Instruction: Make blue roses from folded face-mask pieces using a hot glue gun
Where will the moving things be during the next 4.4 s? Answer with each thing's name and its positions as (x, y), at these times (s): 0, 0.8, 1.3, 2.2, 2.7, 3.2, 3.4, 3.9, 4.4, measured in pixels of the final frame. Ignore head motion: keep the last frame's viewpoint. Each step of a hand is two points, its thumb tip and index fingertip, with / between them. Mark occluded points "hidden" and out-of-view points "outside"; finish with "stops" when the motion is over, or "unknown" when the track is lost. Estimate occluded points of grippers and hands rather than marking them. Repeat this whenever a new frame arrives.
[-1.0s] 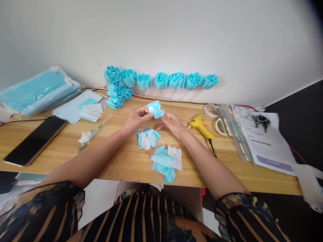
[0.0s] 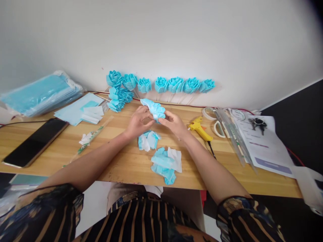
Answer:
blue strip of glued mask petals: (155, 110) (155, 111) (156, 111) (154, 112) (158, 113) (156, 114) (156, 114) (156, 116) (154, 117)
left hand: (155, 120)/(154, 122) (154, 113)/(153, 116) (156, 115)/(154, 118) (153, 113)/(148, 118) (158, 117)/(155, 121) (158, 118)/(153, 119) (157, 118)/(152, 118) (156, 115)/(155, 120) (158, 119)/(155, 118)
right hand: (158, 119)/(155, 116) (156, 121)/(154, 119) (156, 120)/(157, 108) (162, 115)/(157, 108) (159, 118)/(158, 107) (158, 119)/(157, 106) (164, 114)/(162, 111) (161, 118)/(160, 115) (159, 118)/(157, 118)

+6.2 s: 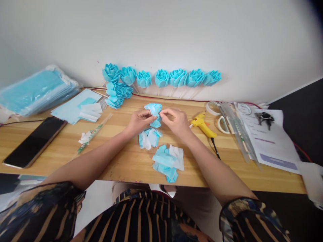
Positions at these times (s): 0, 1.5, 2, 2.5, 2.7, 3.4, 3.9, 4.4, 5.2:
blue strip of glued mask petals: (154, 113) (155, 110) (154, 111) (155, 112) (155, 112) (151, 108) (152, 103) (157, 105) (163, 118)
right hand: (161, 114)/(159, 117) (170, 106)/(167, 108) (161, 114)/(159, 114) (162, 114)/(160, 116) (163, 113)/(162, 116) (173, 103)/(171, 107) (175, 113)/(176, 113) (159, 115)/(160, 116) (164, 115)/(163, 113)

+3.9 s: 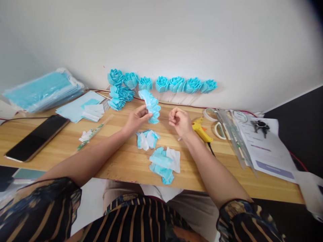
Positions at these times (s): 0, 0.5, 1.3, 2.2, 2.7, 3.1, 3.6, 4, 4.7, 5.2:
blue strip of glued mask petals: (151, 106) (159, 106) (163, 120) (153, 110) (152, 112) (152, 117) (156, 112) (174, 118) (152, 119) (153, 127)
left hand: (156, 114)/(155, 107) (158, 119)/(160, 113) (152, 114)/(154, 102) (148, 106)/(147, 112) (146, 103)/(148, 111) (146, 104)/(146, 112) (150, 109)/(150, 113) (158, 123)/(157, 120) (142, 113)/(141, 106) (144, 113)/(145, 118)
right hand: (173, 116)/(174, 116) (158, 117)/(159, 118) (163, 117)/(162, 116) (160, 116)/(163, 121) (161, 116)/(163, 121) (164, 112)/(162, 119) (164, 118)/(161, 114) (177, 114)/(172, 107) (182, 102)/(172, 106) (182, 101)/(169, 105)

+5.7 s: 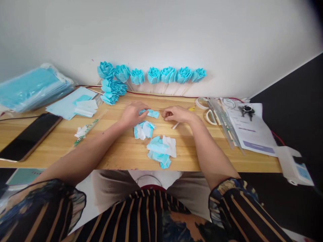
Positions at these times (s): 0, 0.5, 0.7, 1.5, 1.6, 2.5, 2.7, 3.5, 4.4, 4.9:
yellow hot glue gun: (192, 110) (192, 110) (192, 110) (192, 110) (192, 110) (192, 110) (192, 110) (191, 116) (196, 117) (196, 117)
left hand: (148, 111)/(150, 109) (154, 109)/(152, 113) (153, 110)/(149, 114) (90, 121)/(81, 129) (91, 127)/(91, 124) (155, 119)/(151, 125) (156, 114)/(152, 120) (137, 116)/(140, 113) (150, 118)/(150, 121) (149, 123)/(151, 119)
right hand: (167, 120)/(165, 119) (152, 109)/(153, 112) (151, 109)/(151, 110) (160, 103)/(158, 95) (158, 106)/(155, 94) (167, 120)/(158, 109) (183, 110)/(173, 106) (193, 124)/(194, 116) (154, 130)/(150, 117) (157, 122)/(151, 116)

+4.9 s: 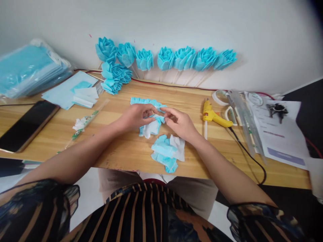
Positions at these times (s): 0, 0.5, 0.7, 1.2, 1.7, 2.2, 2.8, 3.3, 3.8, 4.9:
bunch of folded blue and white mask pieces: (151, 126) (153, 124) (153, 120) (152, 121) (154, 123) (159, 118) (160, 114) (159, 114) (159, 113) (158, 126)
single folded blue mask petal: hidden hidden hidden hidden hidden hidden hidden hidden (183, 101) (179, 108)
left hand: (155, 119)/(157, 114) (157, 116)/(155, 118) (158, 114)/(153, 113) (159, 112)/(154, 112) (159, 110)/(156, 110) (160, 117)/(158, 115) (158, 113)/(153, 114) (156, 108)/(151, 111) (159, 111)/(157, 110) (163, 117)/(156, 127)
right hand: (165, 119)/(158, 111) (169, 116)/(161, 107) (168, 116)/(163, 104) (165, 122)/(164, 98) (167, 117)/(165, 114) (166, 115)/(166, 105) (172, 109)/(171, 108) (177, 108)/(178, 109) (187, 102)/(186, 101) (189, 101)/(180, 103)

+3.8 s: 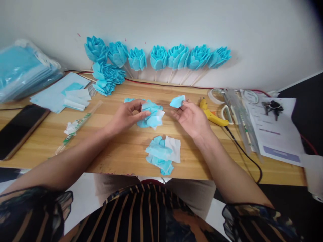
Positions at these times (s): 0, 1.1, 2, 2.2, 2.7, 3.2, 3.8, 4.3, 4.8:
bunch of folded blue and white mask pieces: (151, 115) (150, 129) stops
single folded blue mask petal: (177, 101) (172, 109) (152, 112) (154, 112) (160, 119) (159, 116) (159, 115) (158, 113) (158, 120)
left hand: (152, 113)/(151, 111) (156, 119)/(150, 128) (152, 114)/(149, 119) (150, 114)/(147, 119) (155, 121)/(155, 124) (156, 121)/(155, 123) (157, 121)/(155, 124) (154, 117)/(149, 122) (156, 121)/(153, 127)
right hand: (181, 102)/(181, 101) (182, 102)/(174, 104) (158, 130)/(148, 112) (176, 110)/(170, 94) (165, 113)/(163, 114) (166, 112)/(164, 113) (166, 111)/(165, 114) (168, 109)/(163, 109) (161, 116)/(160, 118)

